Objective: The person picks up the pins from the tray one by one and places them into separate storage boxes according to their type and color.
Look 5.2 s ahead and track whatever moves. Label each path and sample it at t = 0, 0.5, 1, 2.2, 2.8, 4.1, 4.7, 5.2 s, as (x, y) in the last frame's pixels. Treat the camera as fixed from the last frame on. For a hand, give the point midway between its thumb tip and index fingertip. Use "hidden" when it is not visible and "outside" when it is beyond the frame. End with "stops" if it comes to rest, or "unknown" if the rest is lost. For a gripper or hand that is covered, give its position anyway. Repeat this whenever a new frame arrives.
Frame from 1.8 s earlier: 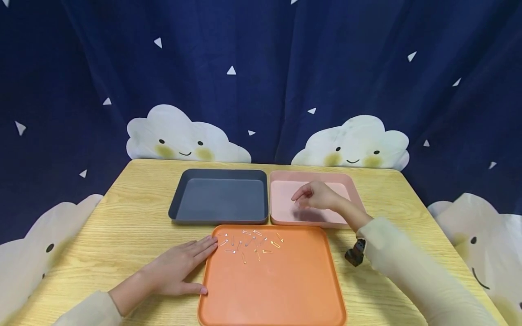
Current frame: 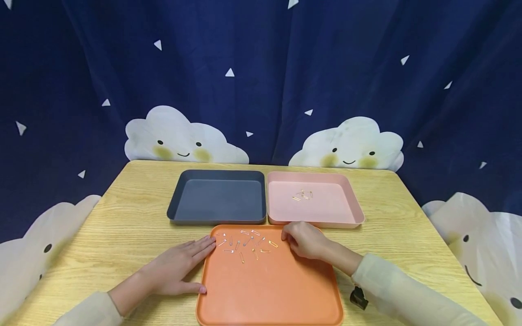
gold safety pin: hidden (281, 244) (281, 245) (289, 224) (302, 202) (309, 190) hidden hidden
right hand: (291, 239) (288, 244) (285, 245) (293, 223) (305, 203) (314, 190) (310, 189) (293, 211)

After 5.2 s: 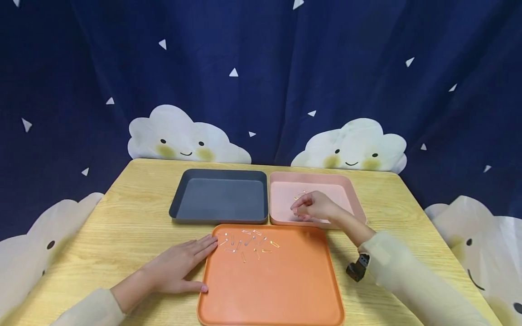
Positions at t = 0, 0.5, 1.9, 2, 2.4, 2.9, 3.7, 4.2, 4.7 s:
gold safety pin: (275, 244) (275, 244) (276, 241) (277, 241) (272, 251) (283, 238) (303, 208) (319, 192) (321, 189)

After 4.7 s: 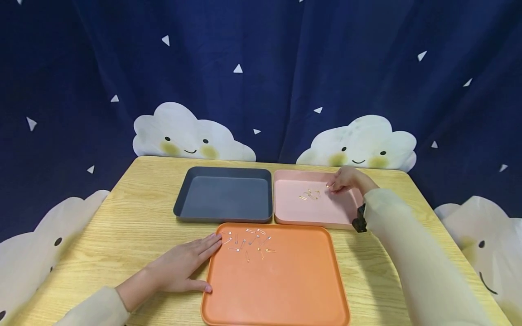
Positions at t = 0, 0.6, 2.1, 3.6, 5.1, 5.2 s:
gold safety pin: (270, 250) (270, 250) (271, 250) (272, 237) (297, 186) (296, 187)
right hand: (331, 190) (330, 187) (274, 252) (277, 226) (299, 181) (299, 182)

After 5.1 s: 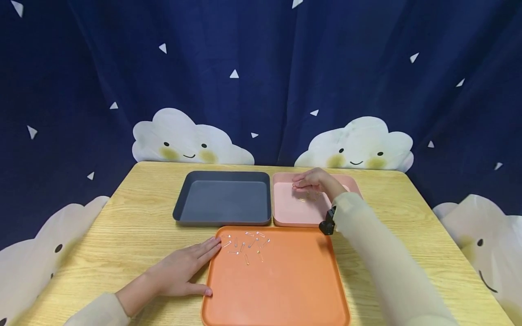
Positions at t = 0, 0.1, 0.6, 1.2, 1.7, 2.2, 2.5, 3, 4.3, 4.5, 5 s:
gold safety pin: (261, 256) (261, 256) (261, 256) (261, 256) (261, 256) (261, 256) (260, 256) hidden (256, 245) (257, 240) (260, 235)
right hand: (297, 183) (297, 184) (297, 184) (289, 194) (269, 236) (263, 258) (262, 257) (265, 255) (259, 243) (260, 239) (263, 232)

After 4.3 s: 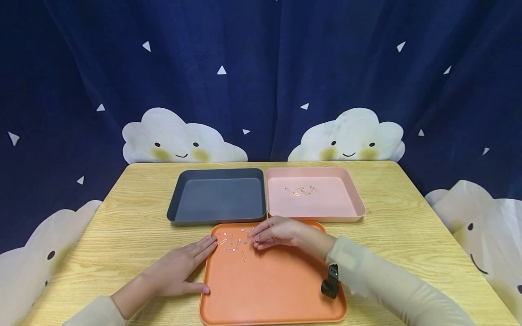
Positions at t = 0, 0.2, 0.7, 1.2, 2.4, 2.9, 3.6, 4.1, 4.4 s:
gold safety pin: (251, 242) (251, 237) (254, 231) (267, 211) (292, 178) (292, 183) (291, 186) stops
right hand: (254, 240) (255, 235) (258, 228) (271, 208) (296, 176) (295, 179) (265, 192) (246, 251) (245, 254)

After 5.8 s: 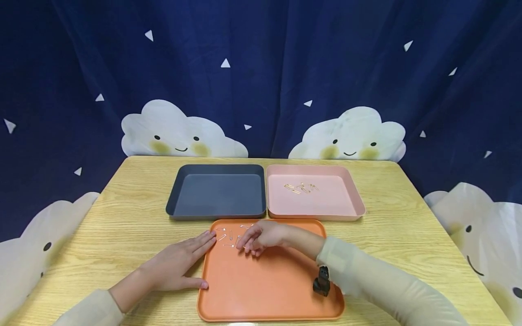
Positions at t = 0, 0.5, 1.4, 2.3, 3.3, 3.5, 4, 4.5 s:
gold safety pin: (240, 251) (247, 244) (266, 215) (287, 190) (298, 181) (293, 182) stops
right hand: (248, 249) (251, 241) (270, 212) (291, 188) (302, 175) (302, 175) (303, 188) (317, 222)

